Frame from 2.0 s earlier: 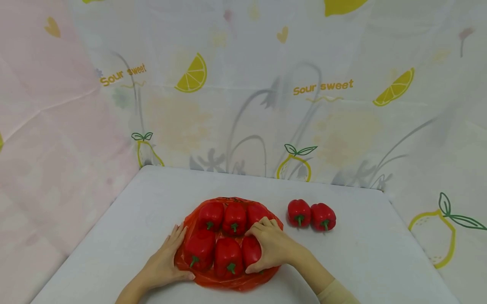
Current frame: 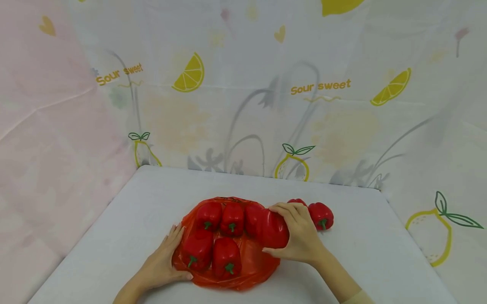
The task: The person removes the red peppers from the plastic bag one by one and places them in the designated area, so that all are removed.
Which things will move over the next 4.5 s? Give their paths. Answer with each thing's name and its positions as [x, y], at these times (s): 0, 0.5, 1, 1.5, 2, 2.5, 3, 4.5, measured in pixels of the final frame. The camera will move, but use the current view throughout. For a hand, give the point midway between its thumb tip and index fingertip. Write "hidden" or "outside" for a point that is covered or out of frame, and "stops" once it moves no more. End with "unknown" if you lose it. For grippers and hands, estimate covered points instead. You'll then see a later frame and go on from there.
red bell pepper: [275, 231] [286, 228] [297, 228] [308, 228] [322, 227] [333, 227] [345, 225] [345, 220]
right hand: [263, 229] [276, 228] [290, 228] [300, 227] [315, 226] [327, 225] [340, 223] [337, 217]

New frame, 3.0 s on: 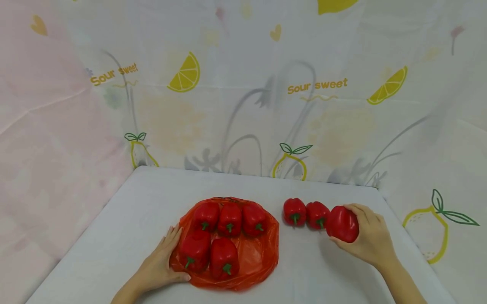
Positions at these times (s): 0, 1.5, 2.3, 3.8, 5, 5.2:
right hand: [337, 222] [334, 216] [335, 216] [320, 216] [286, 223] [280, 225]

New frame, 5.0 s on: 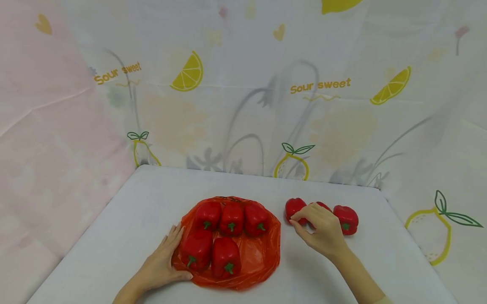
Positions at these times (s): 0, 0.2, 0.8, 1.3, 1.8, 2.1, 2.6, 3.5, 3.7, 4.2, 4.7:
right hand: [288, 222] [282, 224] [263, 228] [248, 231] [237, 235] [230, 236] [221, 243] [212, 243] [212, 245] [213, 250] [213, 254]

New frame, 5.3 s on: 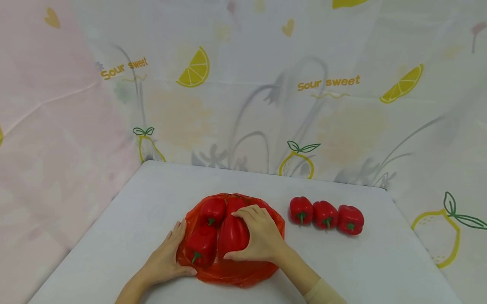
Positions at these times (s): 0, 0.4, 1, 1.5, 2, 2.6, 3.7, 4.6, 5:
red bell pepper: [234, 236] [237, 231] [244, 227] [250, 226] [262, 225] [280, 225] [307, 226] [307, 236] [305, 238]
right hand: [224, 235] [228, 232] [236, 229] [243, 228] [254, 226] [273, 226] [301, 226] [300, 235] [297, 237]

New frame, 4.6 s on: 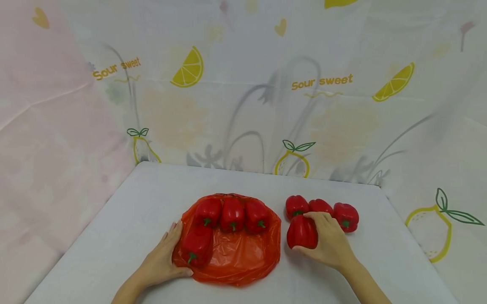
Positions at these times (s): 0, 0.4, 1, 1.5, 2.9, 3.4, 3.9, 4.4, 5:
right hand: [296, 233] [293, 236] [292, 232] [291, 228] [286, 226] [273, 226] [253, 226] [238, 229] [224, 233]

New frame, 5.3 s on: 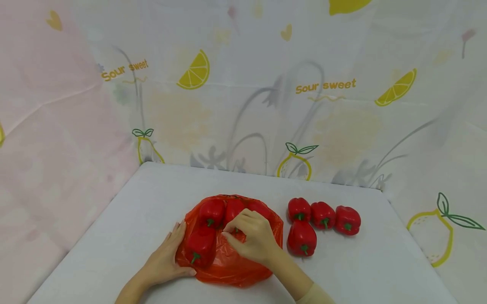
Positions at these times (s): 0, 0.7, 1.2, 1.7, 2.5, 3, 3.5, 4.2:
red bell pepper: [200, 246] [200, 246] [200, 246] [200, 246] [201, 244] [205, 240] [212, 233] [223, 230]
right hand: [220, 234] [206, 233] [197, 236] [193, 238] [197, 241] [199, 236] [207, 232] [218, 231]

